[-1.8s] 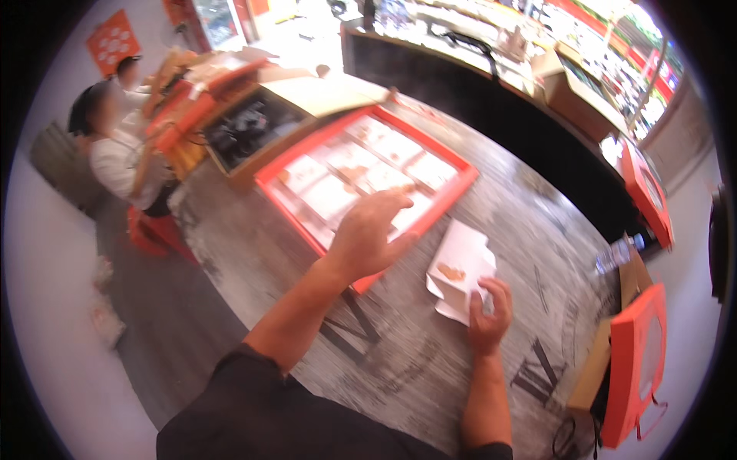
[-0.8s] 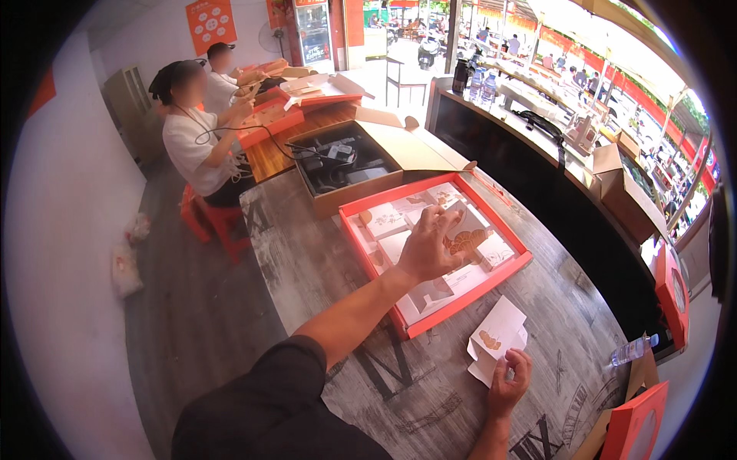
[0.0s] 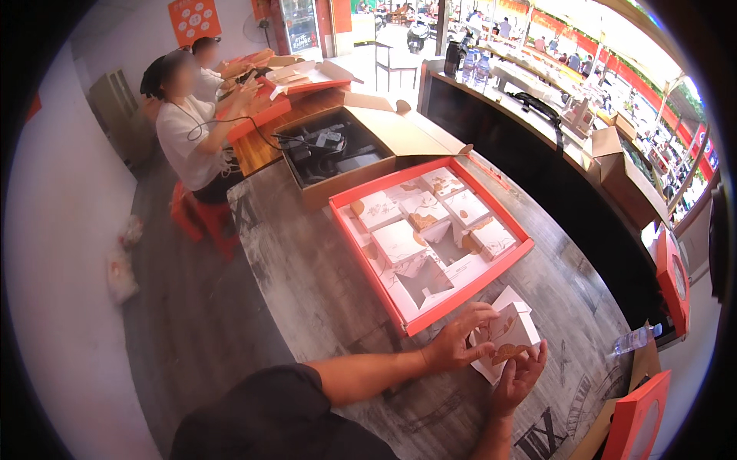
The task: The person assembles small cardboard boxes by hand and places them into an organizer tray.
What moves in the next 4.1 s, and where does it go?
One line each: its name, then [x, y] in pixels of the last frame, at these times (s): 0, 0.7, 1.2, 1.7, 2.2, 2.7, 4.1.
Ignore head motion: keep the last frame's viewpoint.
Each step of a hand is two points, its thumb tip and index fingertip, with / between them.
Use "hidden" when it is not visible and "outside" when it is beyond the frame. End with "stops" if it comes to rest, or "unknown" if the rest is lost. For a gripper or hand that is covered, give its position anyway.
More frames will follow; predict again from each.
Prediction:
left hand: [492, 347]/[498, 313] [487, 332]/[494, 325] [489, 340]/[501, 321] [486, 341]/[501, 315] [478, 324]/[488, 302] [484, 335]/[489, 297] [486, 322]/[486, 325]
right hand: [511, 360]/[541, 343] [515, 359]/[538, 336] [531, 362]/[537, 345] [525, 360]/[538, 340] [511, 363]/[524, 347] [507, 366]/[521, 344] [526, 374]/[550, 344]

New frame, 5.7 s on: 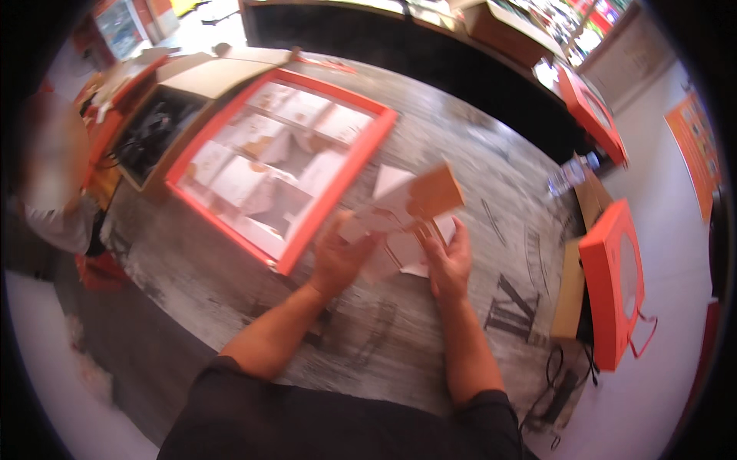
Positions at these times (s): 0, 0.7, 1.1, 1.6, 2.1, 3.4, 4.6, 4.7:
small white printed cardboard box: [409, 213] [440, 219] [405, 219] [392, 220] [391, 193] stops
small white printed cardboard box: [343, 124] [343, 124] [343, 124] [343, 124] [350, 132] [367, 107] [418, 226] [419, 226]
left hand: [378, 235]/[374, 222] [385, 259]/[375, 224] [393, 268]/[389, 236] [395, 263]/[385, 230] [351, 158]/[336, 125] [359, 134]/[344, 100] [402, 255]/[395, 217] [402, 256]/[397, 219]
right hand: [431, 237]/[443, 216] [461, 233]/[480, 215] [418, 249]/[436, 221] [406, 261]/[416, 236] [396, 258]/[409, 237] [400, 250]/[411, 232] [432, 256]/[462, 216] [433, 255]/[462, 216]

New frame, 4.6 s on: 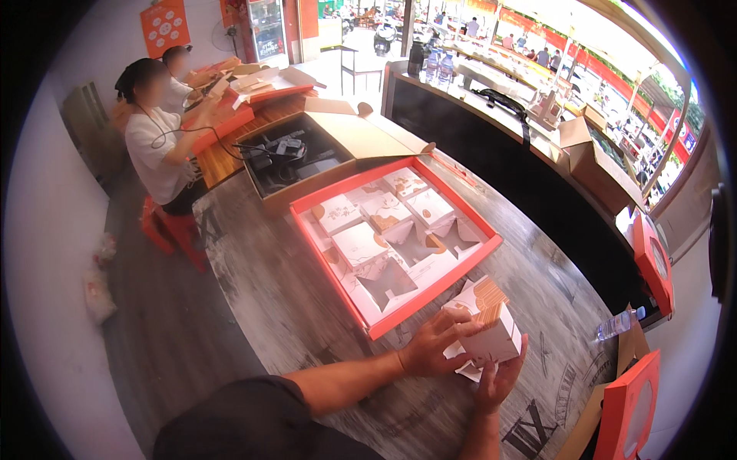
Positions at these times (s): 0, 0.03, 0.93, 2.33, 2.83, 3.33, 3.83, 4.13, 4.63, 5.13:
small white printed cardboard box: [491, 335] [492, 335] [497, 341] [491, 348] [470, 348] [472, 347] [484, 349] [489, 355] [496, 356] [496, 366]
left hand: [470, 354]/[480, 323] [470, 355]/[481, 325] [467, 347]/[474, 332] [469, 350]/[470, 318] [459, 341]/[456, 311] [460, 345]/[456, 309] [462, 340]/[460, 314] [461, 336]/[457, 328] [468, 348]/[466, 329] [463, 383]/[477, 353]
right hand: [491, 361]/[525, 336] [491, 361]/[525, 336] [508, 367]/[525, 343] [512, 364]/[516, 340] [491, 370]/[497, 346] [484, 376]/[493, 344] [494, 366]/[511, 349] [512, 371]/[520, 353] [507, 367]/[524, 343] [521, 356]/[527, 351]

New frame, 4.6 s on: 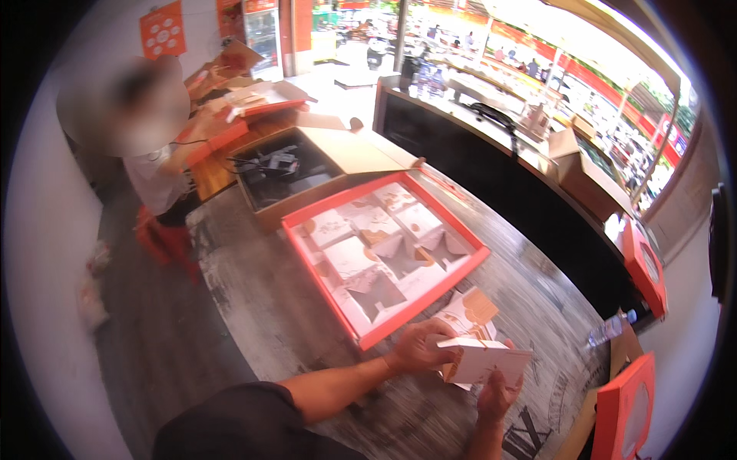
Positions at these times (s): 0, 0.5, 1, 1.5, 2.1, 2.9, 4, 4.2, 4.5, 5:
small white printed cardboard box: [484, 362] [484, 372] [456, 379] [465, 351] [476, 326] [457, 328] stops
small white printed cardboard box: [418, 220] [418, 220] [418, 220] [418, 220] [418, 220] [418, 220] [417, 220] [416, 216] [417, 217] [421, 200]
left hand: [455, 355]/[452, 337] [451, 389]/[464, 359] [450, 381]/[464, 369] [449, 349]/[464, 342] [456, 358]/[460, 325] [448, 357]/[453, 347] [422, 239]/[405, 210] [421, 233]/[405, 204] [416, 238]/[405, 204] [419, 214]/[404, 187]
right hand: [495, 372]/[511, 348] [510, 361]/[514, 356] [467, 367]/[480, 359] [476, 373]/[486, 354] [479, 357]/[504, 338] [454, 364]/[465, 349] [461, 363]/[474, 350] [461, 363]/[474, 350] [453, 366]/[467, 351] [438, 374]/[453, 353]

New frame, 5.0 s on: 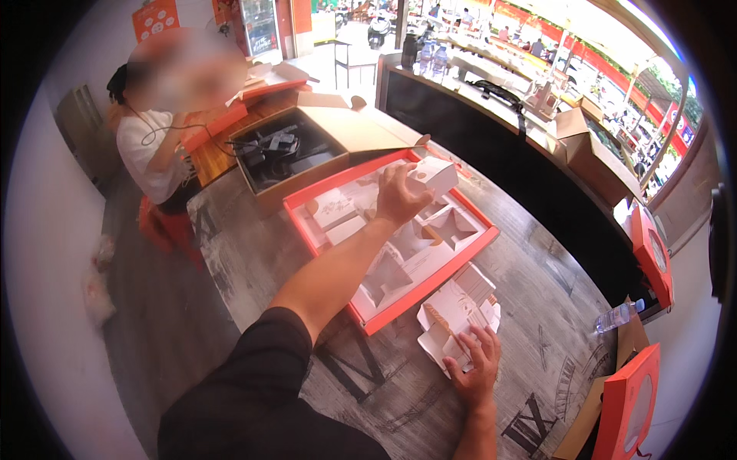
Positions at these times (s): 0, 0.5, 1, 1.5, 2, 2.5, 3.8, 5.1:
small white printed cardboard box: [433, 177] [506, 263] [491, 323] [479, 325] [477, 326] [479, 325] [483, 324] [500, 325]
left hand: [430, 192]/[415, 164] [486, 299]/[481, 233] [473, 354]/[480, 303] [464, 327]/[470, 301] [462, 318]/[461, 309] [461, 317]/[462, 305] [466, 320]/[466, 299] [471, 339]/[478, 317]
right hand: [447, 359]/[463, 338] [472, 352]/[490, 336] [491, 349]/[526, 328] [486, 351]/[514, 323] [481, 355]/[507, 323] [498, 355]/[519, 329] [507, 352]/[512, 336] [515, 354]/[524, 330]

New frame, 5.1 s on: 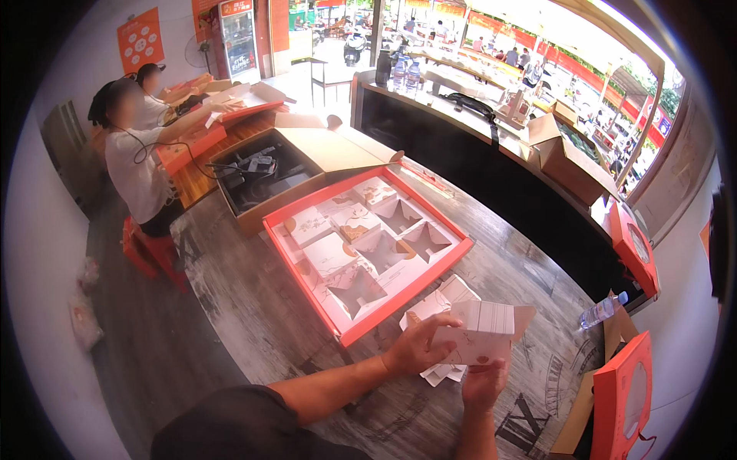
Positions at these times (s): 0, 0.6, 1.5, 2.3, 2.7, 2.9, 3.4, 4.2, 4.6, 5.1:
small white printed cardboard box: [481, 332] [459, 354] [445, 333] [438, 368] stops
small white printed cardboard box: [329, 255] [329, 255] [329, 255] [334, 253] [329, 248] [330, 241] [465, 327] [460, 338] stops
left hand: [454, 347]/[458, 326] [460, 344]/[460, 333] [437, 341]/[445, 321] [332, 278]/[325, 234] [326, 263]/[323, 223] [321, 252]/[313, 214] [457, 355]/[459, 302] [440, 329]/[447, 324] [436, 333]/[444, 321] [432, 339]/[452, 309]
right hand: [500, 358]/[506, 335] [472, 359]/[492, 337] [441, 359]/[454, 341] [448, 359]/[460, 343] [450, 356]/[462, 340] [452, 356]/[463, 340] [469, 359]/[495, 336] [480, 360]/[499, 331] [476, 362]/[494, 330] [477, 360]/[493, 328]

